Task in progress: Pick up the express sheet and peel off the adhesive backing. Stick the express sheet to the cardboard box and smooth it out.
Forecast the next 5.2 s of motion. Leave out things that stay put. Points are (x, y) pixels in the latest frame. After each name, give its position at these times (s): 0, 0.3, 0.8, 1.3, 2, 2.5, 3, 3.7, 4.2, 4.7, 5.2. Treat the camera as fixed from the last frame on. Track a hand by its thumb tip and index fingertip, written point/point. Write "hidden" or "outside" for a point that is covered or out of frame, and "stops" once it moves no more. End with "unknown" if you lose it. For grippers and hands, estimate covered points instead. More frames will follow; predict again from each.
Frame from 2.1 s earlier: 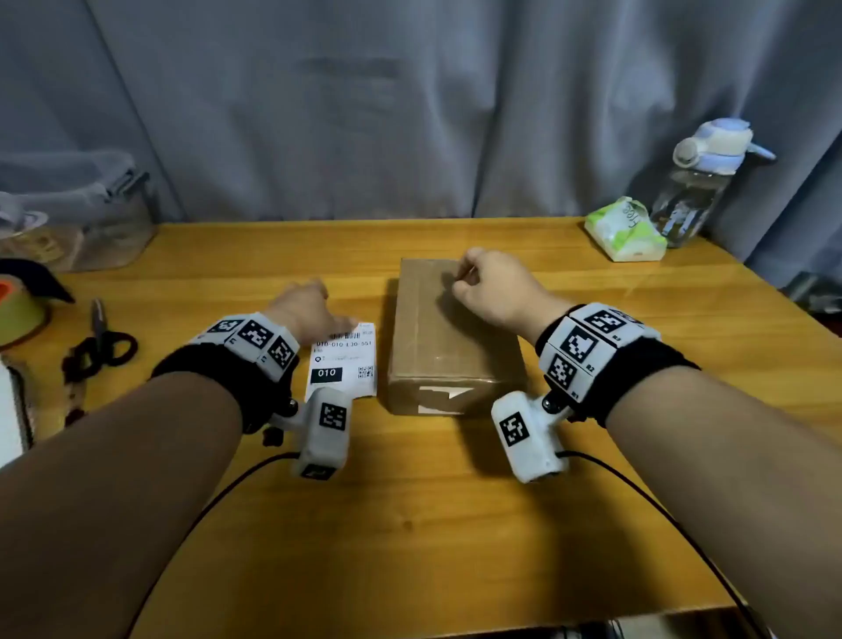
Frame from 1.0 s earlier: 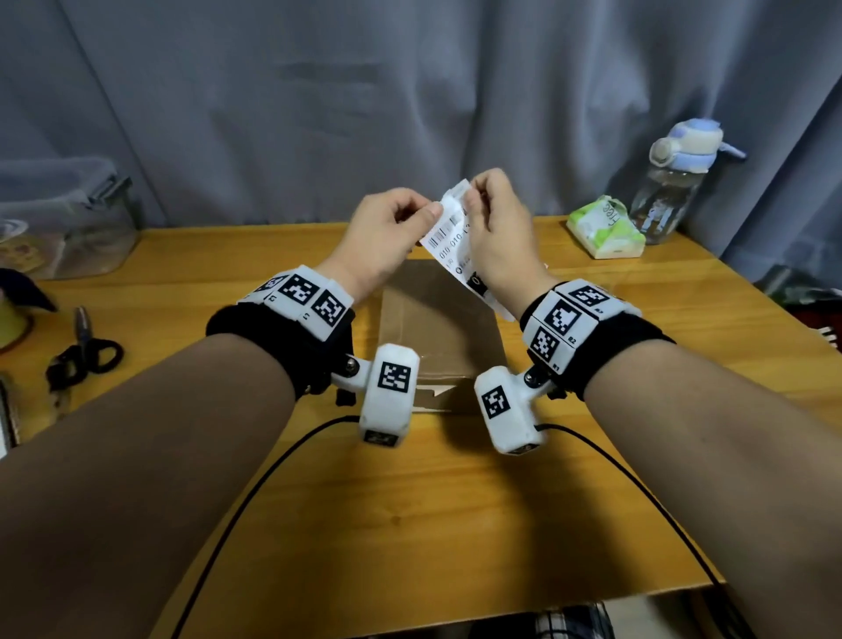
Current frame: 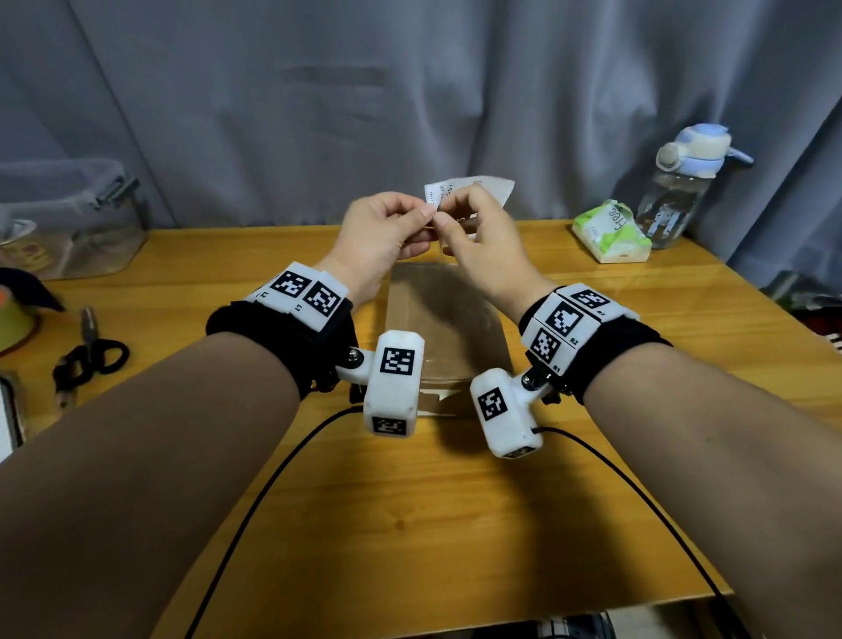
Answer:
white printed express label: (463, 192) (461, 184) (438, 233) (426, 250) (428, 255) (426, 256) (431, 247) (436, 230) (445, 222) (456, 218) (451, 207)
white label backing paper: hidden hidden hidden hidden hidden hidden hidden (421, 228) (434, 222) (432, 214) (426, 205)
left hand: (431, 206)/(435, 212) (435, 209)/(444, 210) (437, 209)/(447, 216) (431, 213)/(439, 222) (435, 218)/(435, 225) (436, 222)/(434, 233) (437, 208)/(443, 219) (410, 213)/(423, 222) (443, 213)/(435, 209) (440, 232)/(417, 212) (435, 227)/(405, 210)
right hand: (433, 212)/(438, 214) (446, 207)/(447, 202) (450, 208)/(442, 209) (441, 215)/(434, 217) (440, 211)/(435, 222) (438, 215)/(437, 226) (438, 210)/(436, 216) (463, 210)/(458, 218) (469, 210)/(463, 216) (483, 208)/(477, 213) (488, 179)/(436, 216)

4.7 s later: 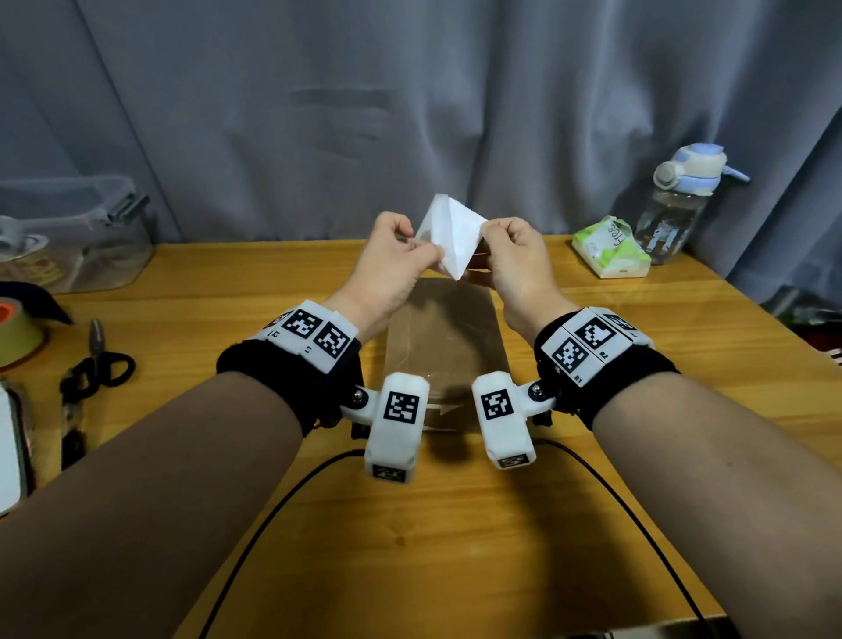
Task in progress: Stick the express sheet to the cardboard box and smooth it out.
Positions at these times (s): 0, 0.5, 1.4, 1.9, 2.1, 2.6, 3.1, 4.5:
white printed express label: (457, 236) (452, 226) (464, 214) (464, 230) (467, 226) (468, 223) (468, 211) (478, 236)
white label backing paper: (433, 232) (427, 224) (446, 213) (441, 232) (440, 227) (438, 224) (422, 217) (376, 240)
left hand: (442, 250)/(419, 230) (436, 244)/(407, 228) (441, 231)/(445, 240) (425, 240)/(414, 228) (425, 239)/(421, 227) (407, 228)/(433, 204) (388, 227)/(417, 202) (320, 247)/(325, 227)
right hand: (483, 226)/(478, 231) (488, 198)/(437, 233) (463, 226)/(463, 243) (472, 222)/(470, 238) (480, 226)/(477, 230) (485, 216)/(482, 220) (494, 198)/(491, 206) (535, 211)/(531, 215)

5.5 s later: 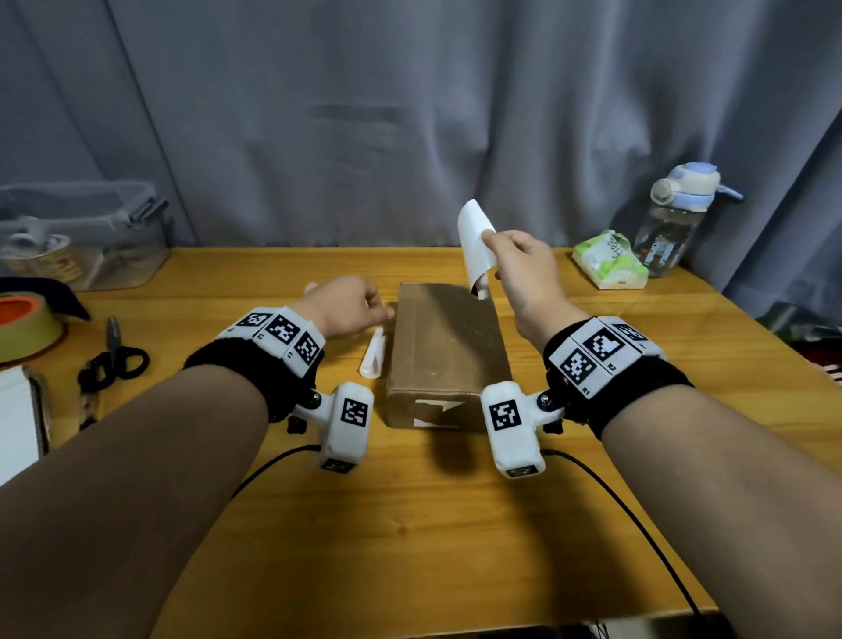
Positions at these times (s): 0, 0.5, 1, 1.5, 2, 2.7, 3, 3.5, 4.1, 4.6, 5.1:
white printed express label: (475, 244) (469, 238) (465, 257) (462, 301) (472, 314) (471, 312) (474, 316) (474, 318) (477, 317) (478, 317) (468, 312)
left hand: (395, 304)/(378, 311) (486, 281)/(454, 248) (441, 251)/(442, 259) (437, 295)/(435, 298) (447, 303)/(446, 298) (459, 299)/(449, 296) (457, 300)/(448, 298) (457, 302)/(449, 301) (456, 328)/(421, 279) (457, 327)/(420, 288) (436, 307)/(455, 318)
right hand: (490, 232)/(484, 244) (480, 223)/(475, 256) (465, 272)/(470, 279) (488, 337)/(486, 322) (492, 342)/(482, 336) (487, 341)/(479, 334) (489, 342)/(483, 337) (490, 345)/(484, 340) (528, 310)/(527, 326) (520, 346)/(505, 310) (499, 323)/(473, 319)

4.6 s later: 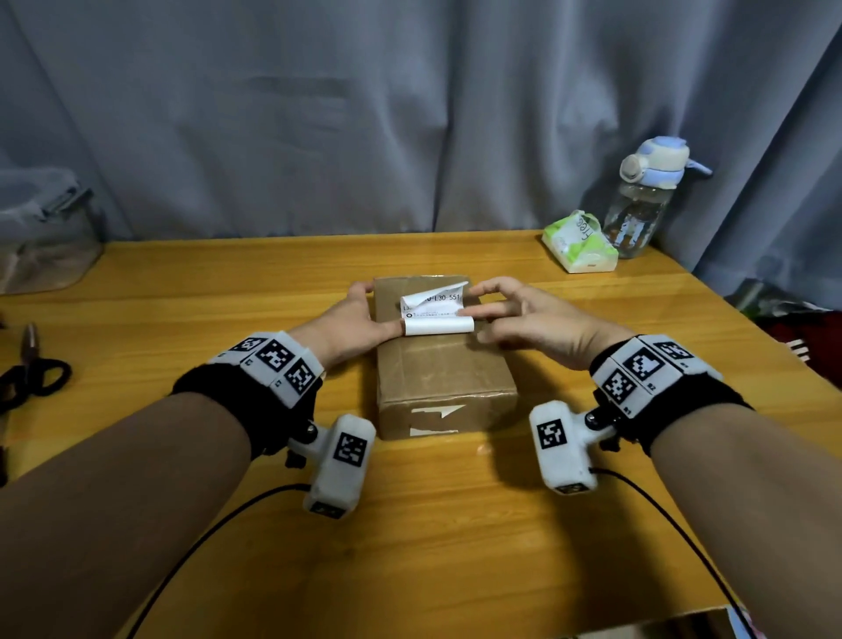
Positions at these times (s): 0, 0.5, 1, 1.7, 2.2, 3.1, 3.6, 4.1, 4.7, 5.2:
white printed express label: (435, 311) (425, 306) (428, 310) (425, 315) (427, 316) (415, 319) (428, 316) (421, 318) stops
left hand: (413, 322)/(375, 281) (389, 302)/(411, 313) (422, 315)/(410, 308) (423, 350)/(411, 315) (433, 328)/(411, 311) (399, 331)/(394, 312) (423, 342)/(415, 333) (410, 349)/(405, 340) (421, 339)/(412, 301) (417, 329)/(412, 288)
right hand: (480, 341)/(464, 302) (458, 316)/(431, 312) (431, 310)/(440, 315) (422, 349)/(452, 328) (431, 322)/(455, 328) (413, 339)/(412, 328) (435, 353)/(423, 340) (431, 345)/(426, 338) (422, 326)/(417, 311) (423, 306)/(414, 299)

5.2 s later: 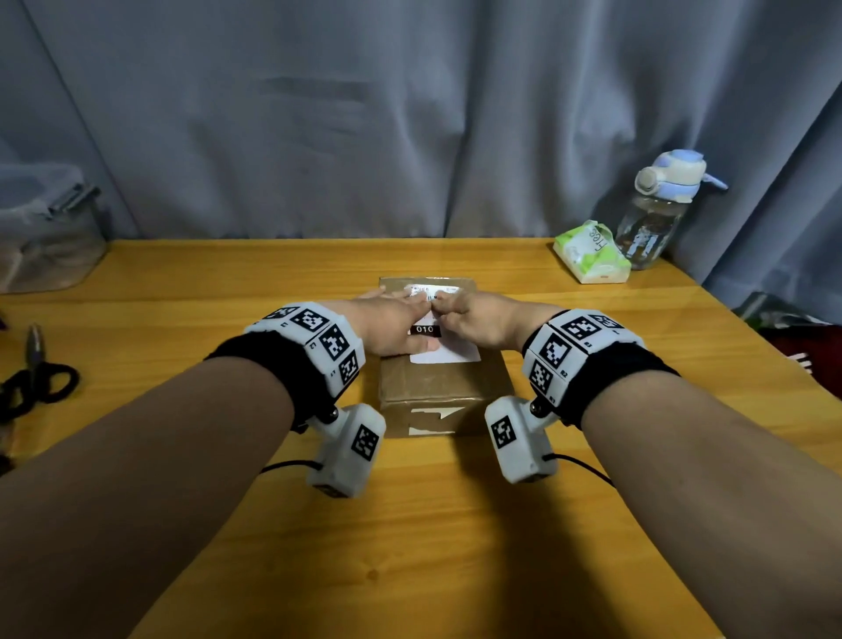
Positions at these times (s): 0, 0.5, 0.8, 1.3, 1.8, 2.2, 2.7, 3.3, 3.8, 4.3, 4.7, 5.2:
white printed express label: (438, 323) (440, 322) (439, 328) (438, 321) (436, 320) (433, 323) (435, 320) (439, 303) (427, 321) stops
left hand: (436, 341)/(429, 298) (436, 341)/(405, 283) (433, 321)/(426, 283) (422, 297)/(410, 272) (418, 293)/(407, 271) (426, 336)/(425, 283) (422, 357)/(415, 283) (384, 316)/(391, 293) (383, 305)/(390, 294) (422, 358)/(407, 285) (438, 339)/(423, 286) (412, 340)/(394, 294)
right hand: (441, 317)/(430, 308) (452, 308)/(450, 286) (427, 296)/(427, 280) (451, 298)/(459, 272) (447, 297)/(459, 273) (429, 310)/(429, 282) (431, 344)/(441, 289) (388, 322)/(400, 291) (427, 306)/(437, 280) (434, 337)/(445, 291) (430, 308)/(433, 278) (432, 311)/(435, 280)

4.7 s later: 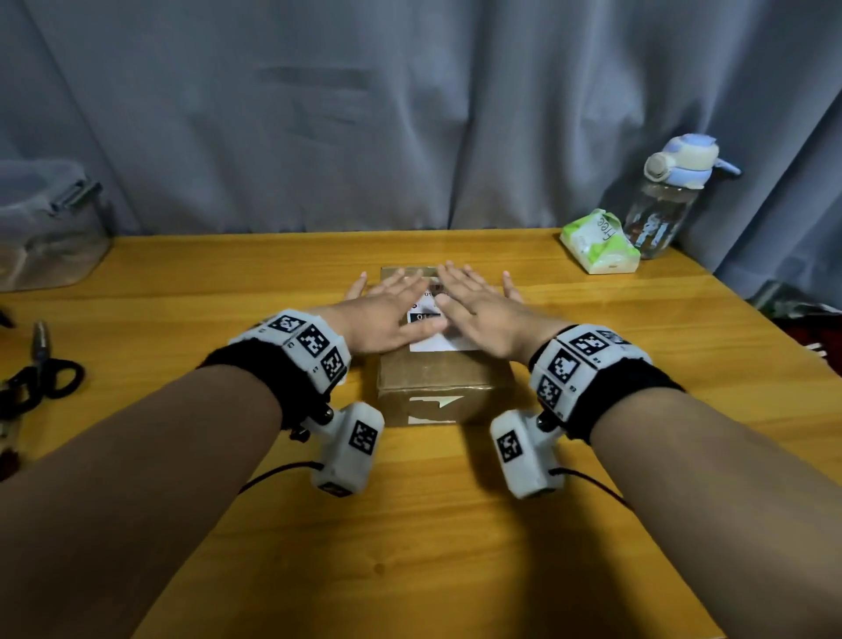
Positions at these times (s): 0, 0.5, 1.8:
white printed express label: (437, 314) (432, 313) (422, 299)
left hand: (443, 331)/(427, 278) (416, 332)/(398, 286) (402, 295)/(368, 263)

